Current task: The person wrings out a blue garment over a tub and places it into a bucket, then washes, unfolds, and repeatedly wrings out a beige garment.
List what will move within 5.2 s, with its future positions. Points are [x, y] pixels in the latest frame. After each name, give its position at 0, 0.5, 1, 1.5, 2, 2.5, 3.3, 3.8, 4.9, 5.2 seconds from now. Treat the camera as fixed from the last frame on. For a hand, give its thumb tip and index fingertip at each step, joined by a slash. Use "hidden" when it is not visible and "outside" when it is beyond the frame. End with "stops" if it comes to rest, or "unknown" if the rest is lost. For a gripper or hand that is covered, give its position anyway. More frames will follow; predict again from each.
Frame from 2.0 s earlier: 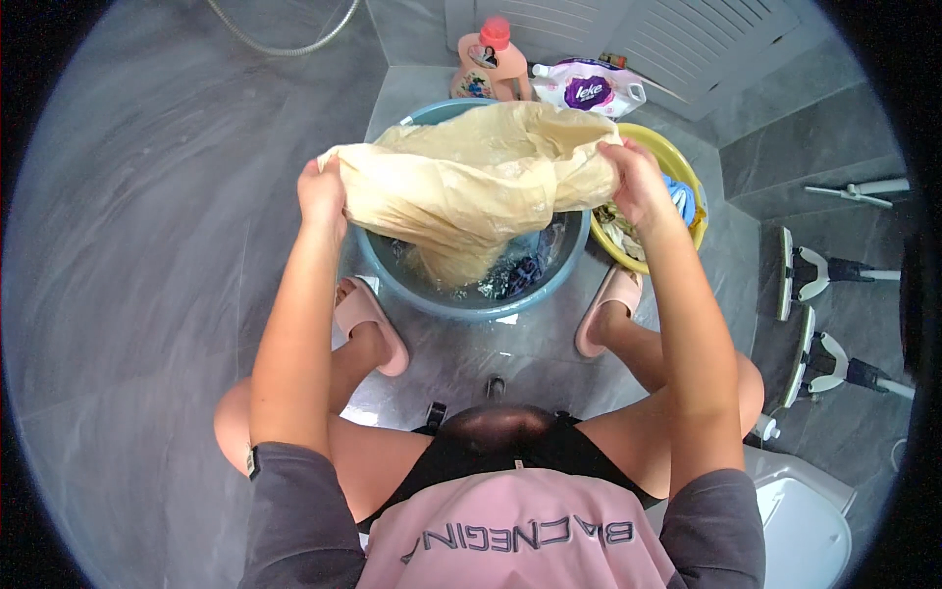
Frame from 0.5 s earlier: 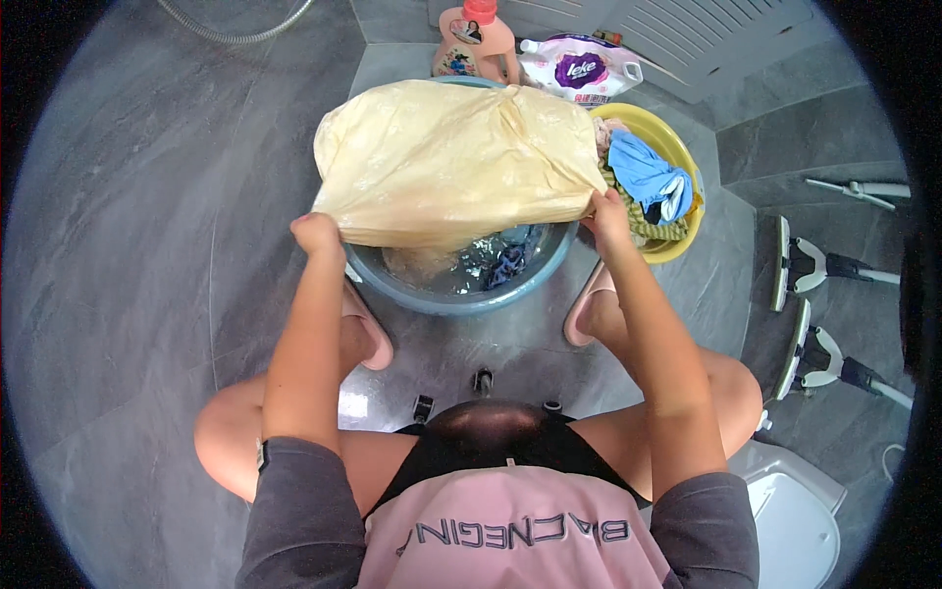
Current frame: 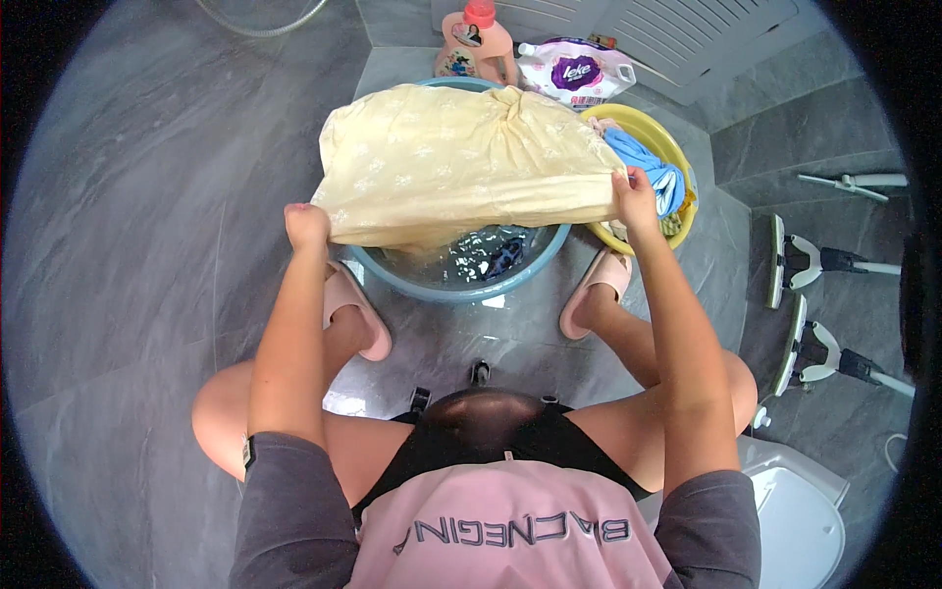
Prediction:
beige garment: [465, 165] [463, 173] [457, 165] [471, 179] [456, 193] [461, 193] [443, 124] [466, 103] [458, 235] [459, 254]
left hand: [308, 208]/[307, 207] [372, 204]/[358, 185] [425, 203]/[422, 197] [411, 120]/[422, 135] [400, 155]/[410, 164] [433, 171]/[425, 179] [397, 56]/[410, 66] unknown
right hand: [614, 173]/[615, 171] [568, 193]/[598, 161] [514, 198]/[515, 197] [563, 121]/[548, 120] [519, 159]/[513, 162] [476, 179]/[489, 178] [489, 59]/[484, 67] unknown

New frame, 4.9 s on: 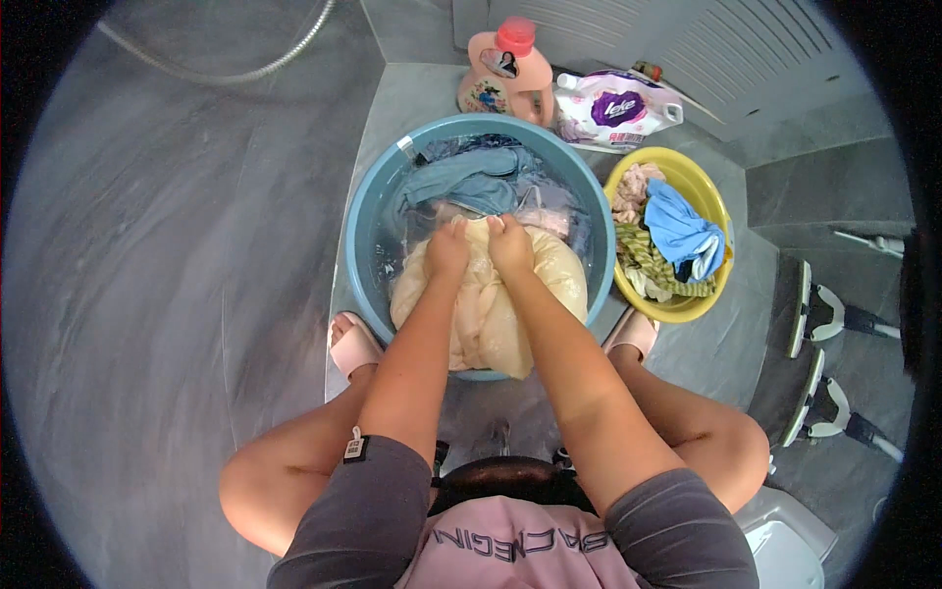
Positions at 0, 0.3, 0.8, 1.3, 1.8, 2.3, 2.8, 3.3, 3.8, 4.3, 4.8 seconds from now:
beige garment: [483, 294] [483, 309] [484, 297] [499, 331] [478, 373] [460, 317] [491, 384] [452, 342] [482, 424] [459, 351] [503, 411]
left hand: [464, 220]/[456, 233] [462, 231]/[456, 243] [452, 222]/[463, 224] [464, 193]/[488, 203] [468, 180]/[489, 209] [510, 204]/[542, 224] [472, 199]/[515, 220] [515, 218]/[552, 243] [457, 209]/[481, 245] [527, 257]/[552, 259] [500, 238]/[536, 260]
right hand: [492, 217]/[498, 222] [487, 229]/[493, 231] [505, 225]/[502, 230] [557, 189]/[524, 225] [447, 289]/[468, 302] [556, 186]/[536, 234] [497, 266]/[502, 285] [549, 180]/[550, 240] [461, 303]/[474, 321] [537, 223]/[542, 271] [492, 276]/[499, 310]

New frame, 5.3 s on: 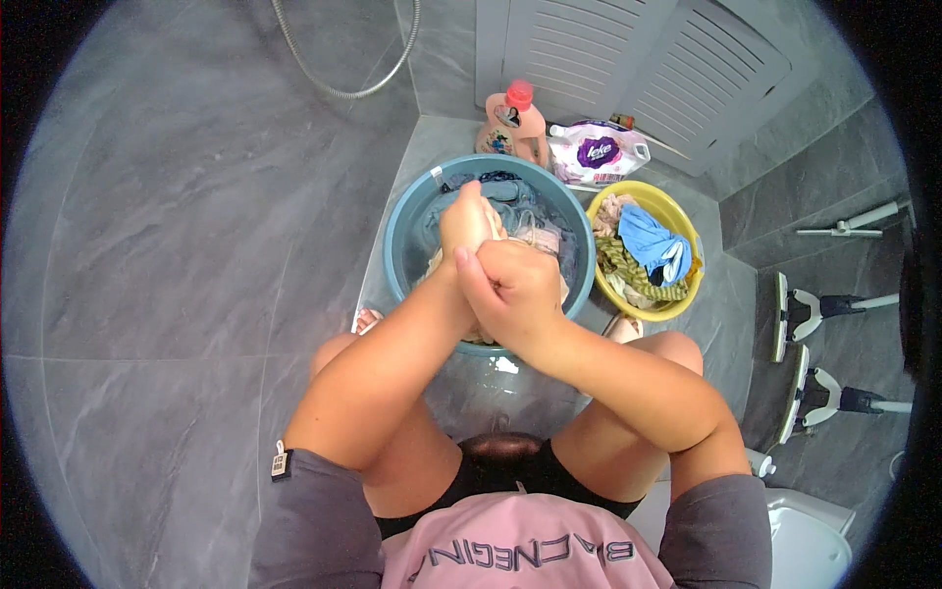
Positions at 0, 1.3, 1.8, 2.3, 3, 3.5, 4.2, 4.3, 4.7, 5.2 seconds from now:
beige garment: [483, 327] [483, 278] [510, 318] [510, 313] [525, 251] [519, 305] [508, 306] [496, 317] [515, 314] [522, 306]
left hand: [478, 183]/[480, 216] [537, 203]/[563, 229] [501, 183]/[526, 206] [497, 175]/[524, 195] [494, 156]/[497, 163] [512, 166]/[529, 201] [502, 164]/[530, 192] [488, 162]/[509, 192] [501, 183]/[523, 197] [518, 190]/[540, 203]
right hand: [465, 249]/[491, 275] [555, 160]/[554, 207] [519, 177]/[513, 218] [514, 197]/[523, 229] [588, 183]/[578, 174] [522, 211]/[540, 236] [510, 179]/[512, 218] [486, 204]/[494, 237] [505, 196]/[510, 226] [524, 171]/[527, 207]

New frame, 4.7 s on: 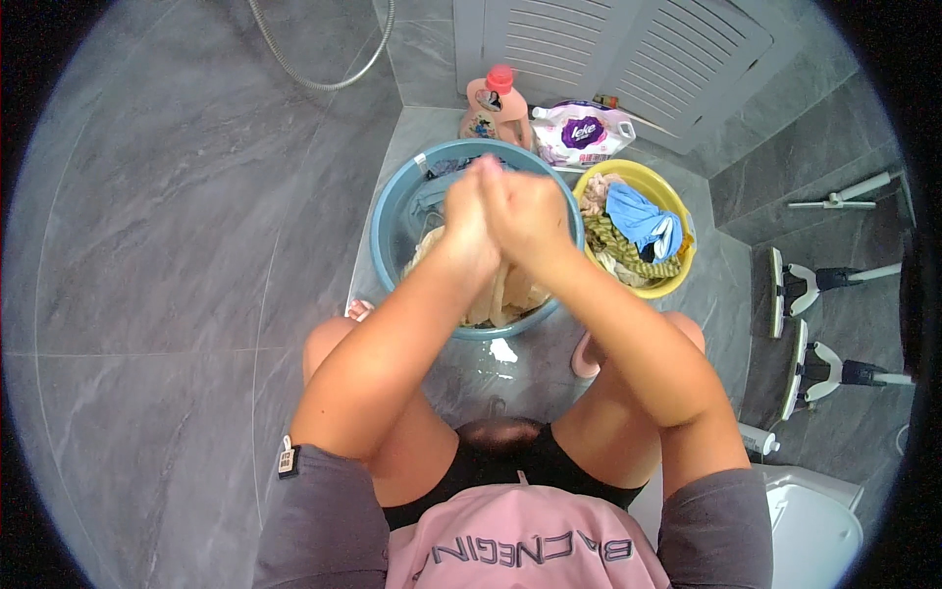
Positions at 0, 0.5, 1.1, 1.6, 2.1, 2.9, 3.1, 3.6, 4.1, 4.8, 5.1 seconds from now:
beige garment: [500, 292] [507, 283] [514, 281] [503, 222] [510, 219] [498, 226] [497, 221] [469, 258] [490, 297] [476, 304] [479, 308]
left hand: [480, 159]/[503, 171] [497, 165]/[521, 177] [494, 161]/[521, 175] [444, 87]/[450, 139] [444, 82]/[449, 131] [487, 129]/[495, 142] [483, 112]/[499, 128] [534, 154]/[548, 177] [474, 153]/[507, 180] [453, 163]/[472, 197] [463, 157]/[483, 187]
right hand: [482, 169]/[490, 200] [501, 143]/[507, 180] [504, 142]/[511, 180] [545, 131]/[525, 140] [568, 133]/[551, 139] [574, 119]/[553, 121] [565, 113]/[542, 118] [532, 136]/[532, 170] [481, 170]/[486, 202] [451, 205]/[470, 226] [460, 210]/[486, 234]

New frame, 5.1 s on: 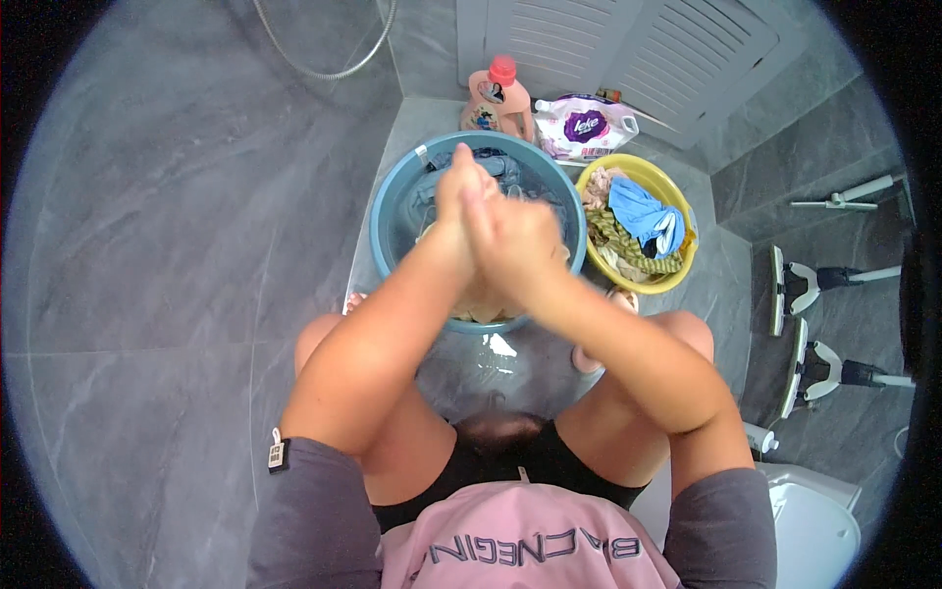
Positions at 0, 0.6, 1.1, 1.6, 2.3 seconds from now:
beige garment: [483, 299] [473, 252] [487, 295] [496, 292] [479, 301]
left hand: [467, 149]/[488, 179] [520, 168]/[544, 191] [460, 151]/[489, 174] [483, 154]/[505, 175] [462, 142]/[479, 176]
right hand: [466, 200]/[491, 225] [539, 130]/[544, 172] [477, 181]/[491, 209] [482, 177]/[492, 196] [452, 223]/[479, 233]

